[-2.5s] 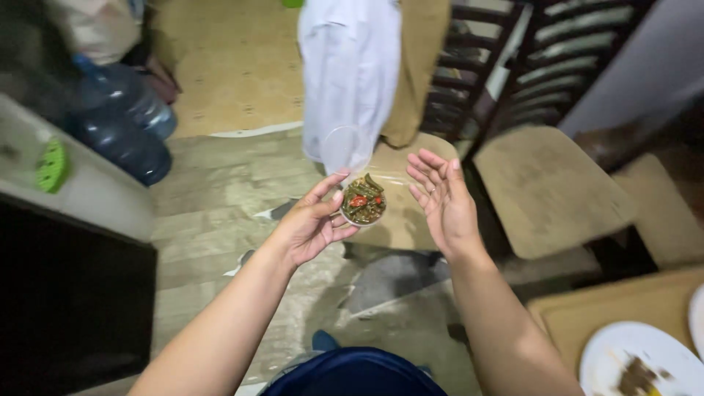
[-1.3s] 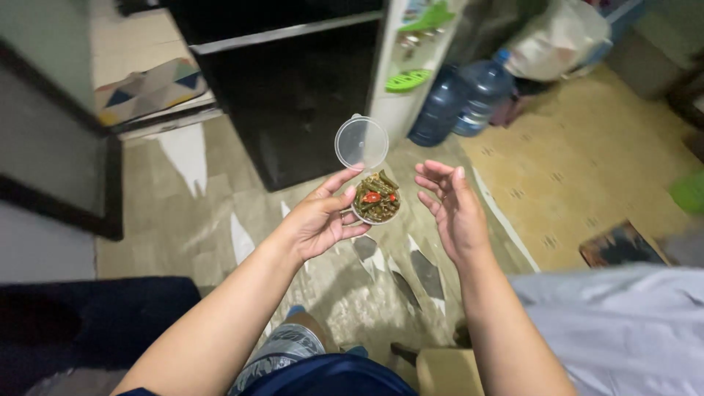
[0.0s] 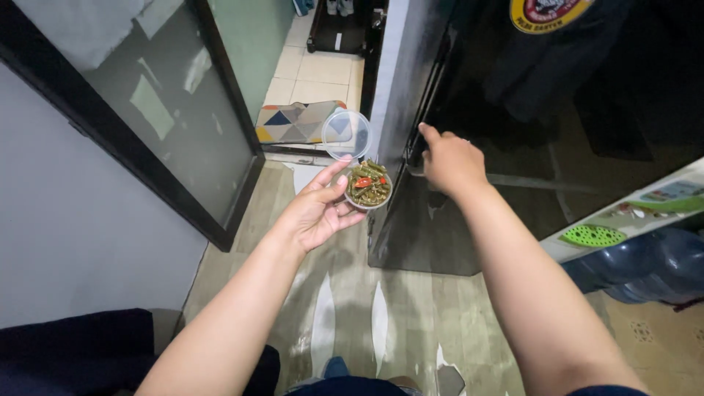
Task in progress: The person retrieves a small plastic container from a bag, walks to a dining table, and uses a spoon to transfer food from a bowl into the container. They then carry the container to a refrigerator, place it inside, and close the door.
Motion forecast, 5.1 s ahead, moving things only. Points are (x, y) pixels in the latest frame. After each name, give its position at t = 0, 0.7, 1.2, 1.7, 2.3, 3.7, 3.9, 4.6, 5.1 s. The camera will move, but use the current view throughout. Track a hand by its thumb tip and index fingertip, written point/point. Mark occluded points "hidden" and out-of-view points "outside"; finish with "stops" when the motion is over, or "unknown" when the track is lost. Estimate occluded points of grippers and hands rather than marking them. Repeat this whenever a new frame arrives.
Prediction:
small clear plastic container of green beans with hinged lid: (367, 185) (377, 174) (411, 198) (402, 218) (401, 235) (485, 243) (495, 238) (484, 204) (523, 151)
black upper refrigerator door: (567, 110) (561, 102) (616, 126) (577, 157) (558, 193) outside outside outside outside
left hand: (346, 178)/(348, 159) (356, 168)/(356, 149) (389, 188)/(393, 168) (378, 208)/(382, 186) (377, 225)/(382, 202) (464, 234)/(467, 207) (476, 231)/(478, 203) (465, 192)/(467, 173) (502, 138)/(498, 124)
right hand: (426, 153)/(422, 128) (423, 152)/(427, 133) (463, 235)/(460, 214) (472, 249)/(468, 228) (483, 263)/(478, 242) outside outside (510, 278)/(592, 251) (502, 178)/(567, 141)

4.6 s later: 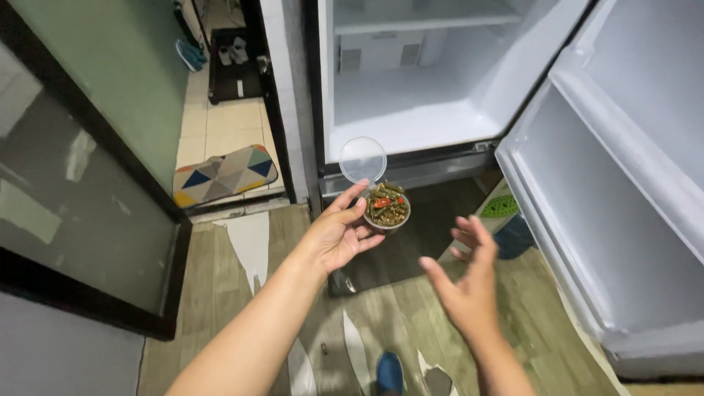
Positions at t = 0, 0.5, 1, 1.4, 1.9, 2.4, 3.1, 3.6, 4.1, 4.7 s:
small clear plastic container of green beans with hinged lid: (386, 206) (407, 146) (417, 87) (416, 37) outside outside outside outside outside outside
left hand: (366, 200)/(365, 182) (385, 145)/(380, 133) (395, 89)/(388, 81) (388, 42)/(383, 35) (369, 8)/(367, 4) (361, 23)/(358, 20) (357, 53)/(365, 56) (350, 59)/(360, 59) (350, 58)/(359, 58) (355, 84)/(365, 81)
right hand: (422, 263)/(473, 219) (394, 179)/(434, 134) (401, 118)/(438, 75) (400, 72)/(438, 22) (394, 34)/outside (379, 20)/outside (349, 10)/outside outside (333, 4)/outside (331, 1)/outside

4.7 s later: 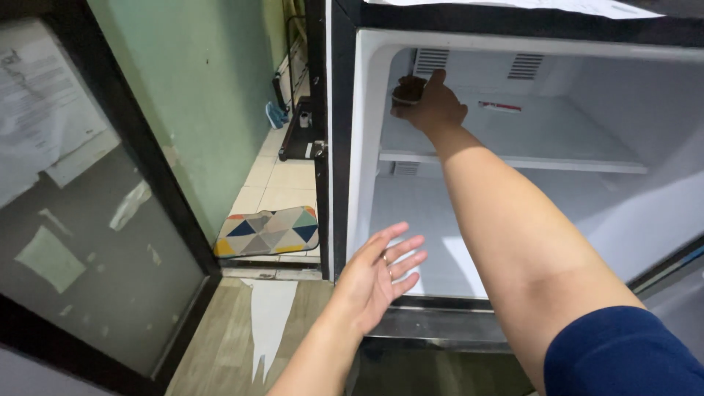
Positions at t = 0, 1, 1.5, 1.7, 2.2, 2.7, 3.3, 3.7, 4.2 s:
small clear plastic container of green beans with hinged lid: (408, 95) (400, 107) (400, 107) (400, 107) (400, 107) hidden hidden hidden hidden
black upper refrigerator door: (680, 308) (680, 308) (680, 308) (698, 335) outside (565, 250) (496, 264) (436, 271) (436, 271)
left hand: (389, 234)/(406, 226) (372, 280)/(398, 265) (315, 345)/(348, 324) (288, 365)/(321, 342) outside/(242, 365) outside/(158, 371) outside/(133, 395) outside outside
right hand: (390, 116)/(436, 78) outside unknown

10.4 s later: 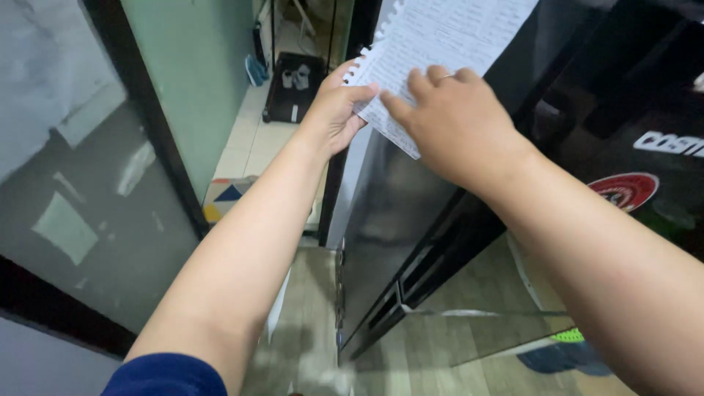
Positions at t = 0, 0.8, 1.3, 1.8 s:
handwritten sheet of notebook paper: (445, 49) (462, 89) (463, 65) (466, 80)
left hand: (376, 91)/(374, 63) (411, 108)/(417, 88) (419, 69)/(421, 59) outside
right hand: (416, 128)/(382, 91) (431, 134)/(429, 97) (438, 118)/(434, 93) (438, 112)/(434, 82)

